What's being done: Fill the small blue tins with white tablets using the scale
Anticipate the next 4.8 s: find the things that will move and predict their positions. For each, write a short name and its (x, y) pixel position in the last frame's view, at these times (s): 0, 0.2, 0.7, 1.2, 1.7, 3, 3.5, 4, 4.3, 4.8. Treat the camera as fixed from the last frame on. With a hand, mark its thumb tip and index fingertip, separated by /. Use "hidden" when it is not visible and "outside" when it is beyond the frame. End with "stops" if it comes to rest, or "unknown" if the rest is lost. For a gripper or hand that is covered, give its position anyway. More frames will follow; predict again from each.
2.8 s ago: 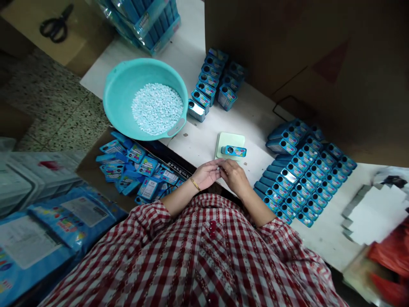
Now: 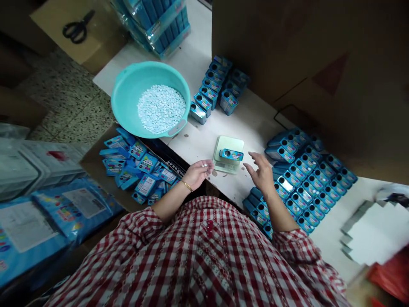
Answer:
small blue tin: (231, 155) (231, 155) (230, 154) (223, 108) stops
small blue tin: (274, 154) (274, 154) (274, 154) (274, 154) (260, 151) (231, 152) stops
handful of white tablets: (204, 165) (213, 159) (210, 164) (207, 167) (205, 171) hidden hidden hidden hidden hidden
handful of white tablets: hidden hidden hidden hidden hidden hidden hidden hidden (153, 118) (192, 163)
left hand: (210, 168)/(211, 163) (220, 159)/(224, 153) (214, 152)/(217, 145) (187, 161)/(187, 155) (208, 167)/(211, 164) (205, 151)/(213, 152) (172, 120)/(157, 110) unknown
right hand: (246, 164)/(248, 153) (247, 167)/(246, 160) (234, 159)/(234, 149) (241, 123)/(238, 115) (261, 156)/(259, 153) (228, 160)/(223, 156) (238, 163)/(233, 154) (241, 175)/(236, 167) (237, 160)/(233, 154) (194, 168)/(191, 162)

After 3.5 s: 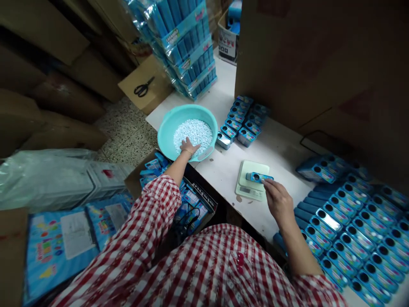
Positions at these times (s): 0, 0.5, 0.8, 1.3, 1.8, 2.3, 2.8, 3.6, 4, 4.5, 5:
handful of white tablets: hidden hidden (187, 147) (218, 187) (232, 184) (226, 186) (220, 203) (238, 185) (219, 194) (223, 195) (235, 193)
right hand: (266, 190)/(259, 180) (270, 204)/(264, 194) (265, 187)/(260, 180) (220, 192)/(217, 186) (242, 183)/(238, 181) (261, 182)/(255, 179) (229, 218)/(224, 212) (257, 181)/(252, 178) (281, 191)/(277, 187) (256, 190)/(257, 179) (243, 192)/(238, 186)

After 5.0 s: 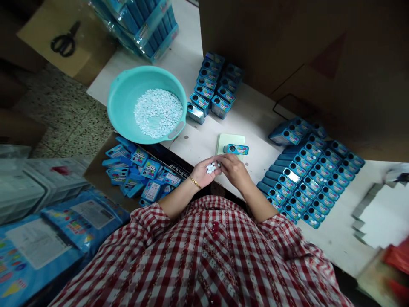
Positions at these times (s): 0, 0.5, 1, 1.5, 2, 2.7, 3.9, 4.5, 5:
small blue tin: (236, 149) (236, 149) (236, 149) (236, 149) (236, 149) (236, 149) (236, 149) (228, 137) (217, 115)
handful of white tablets: (212, 167) (209, 163) (193, 172) (196, 173) (205, 183) (201, 176) (195, 176) (193, 173) hidden
left hand: (214, 157)/(221, 156) (211, 155)/(217, 151) (195, 164)/(200, 160) (198, 166)/(203, 161) (207, 173)/(215, 169) (203, 168)/(210, 165) (197, 168)/(204, 166) (199, 164)/(201, 162) (220, 146)/(218, 141)
right hand: (220, 165)/(215, 160) (234, 149)/(229, 148) (258, 153)/(256, 151) (239, 149)/(235, 148) (212, 184)/(206, 180) (247, 151)/(244, 147) (248, 154)/(250, 144) (231, 142)/(231, 133) (261, 128)/(260, 122)

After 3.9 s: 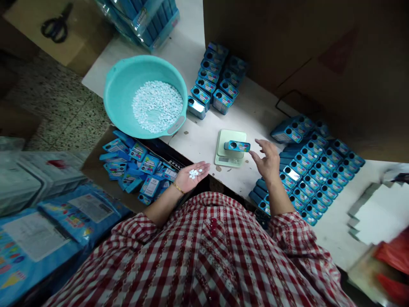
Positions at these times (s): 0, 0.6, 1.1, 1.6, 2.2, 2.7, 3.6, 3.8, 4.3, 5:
small blue tin: (237, 146) (230, 134) (218, 110) stops
small blue tin: (280, 136) (280, 136) (282, 136) (284, 136) (255, 161) stops
pale green digital scale: (231, 148) (231, 148) (231, 148) (237, 153) (243, 159) stops
handful of white tablets: (195, 173) (192, 169) hidden hidden (214, 171) (210, 178) (220, 172) (220, 171) (221, 170) (222, 169)
left hand: (198, 165)/(205, 162) (199, 160)/(202, 158) (220, 142)/(219, 138) unknown
right hand: (249, 152)/(252, 141) (232, 138)/(233, 130) (263, 125)/(263, 119) (286, 140)/(280, 133) (225, 175)/(221, 165) (216, 180)/(210, 175) (237, 170)/(231, 164) (216, 181)/(211, 173) (216, 181)/(211, 178) (247, 164)/(240, 159)

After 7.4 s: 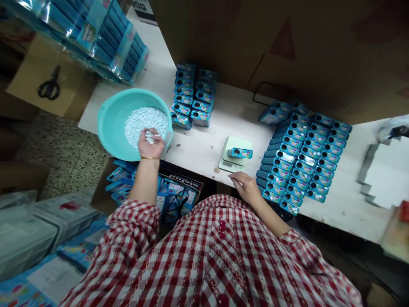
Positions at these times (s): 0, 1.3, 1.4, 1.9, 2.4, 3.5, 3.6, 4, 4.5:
small blue tin: (240, 153) (240, 153) (234, 150) (197, 122) (199, 125) stops
small blue tin: (268, 118) (268, 118) (268, 118) (268, 118) (267, 116) (242, 149) stops
handful of white tablets: (150, 137) (207, 159) (202, 159) (183, 169) (198, 165) (201, 166) (203, 166) (212, 161) (208, 166)
left hand: (142, 130)/(150, 131) (206, 152)/(207, 153) (202, 152)/(203, 154) (183, 162)/(183, 163) (199, 157)/(200, 159) (203, 158)/(208, 157) (206, 157)/(209, 156) (213, 153)/(217, 152) (208, 158)/(211, 157)
right hand: (233, 179)/(228, 177) (240, 155)/(238, 147) (241, 157)/(240, 147) (207, 127)/(203, 121) (272, 121)/(270, 121) (205, 167)/(201, 164) (208, 165)/(203, 162) (240, 149)/(236, 148) (238, 152)/(232, 151)

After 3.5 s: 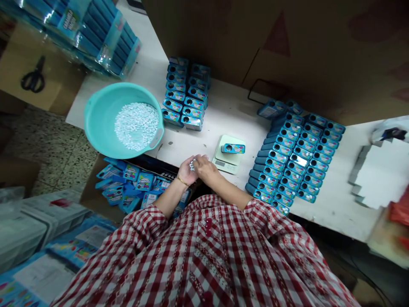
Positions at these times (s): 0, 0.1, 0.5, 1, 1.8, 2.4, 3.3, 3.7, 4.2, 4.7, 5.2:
handful of white tablets: (192, 165) (194, 165) (203, 160) (199, 165) (194, 170) (193, 166) (197, 170) (199, 178) (204, 172) (207, 170) (198, 169)
left hand: (195, 157)/(199, 156) (197, 156)/(200, 155) (204, 152)/(208, 151) (199, 157)/(202, 156) (199, 162)/(204, 167) (188, 151)/(193, 161) (195, 160)/(199, 165) (201, 168)/(210, 165) (207, 163)/(211, 163) (209, 162)/(211, 163) (198, 162)/(201, 162)
right hand: (196, 166)/(193, 163) (199, 164)/(194, 161) (231, 148)/(227, 147) (229, 151)/(224, 150) (207, 158)/(202, 168) (243, 133)/(237, 141) (233, 151)/(229, 149) (205, 182)/(198, 175) (209, 173)/(205, 169) (213, 168)/(209, 167) (236, 148)/(235, 148)

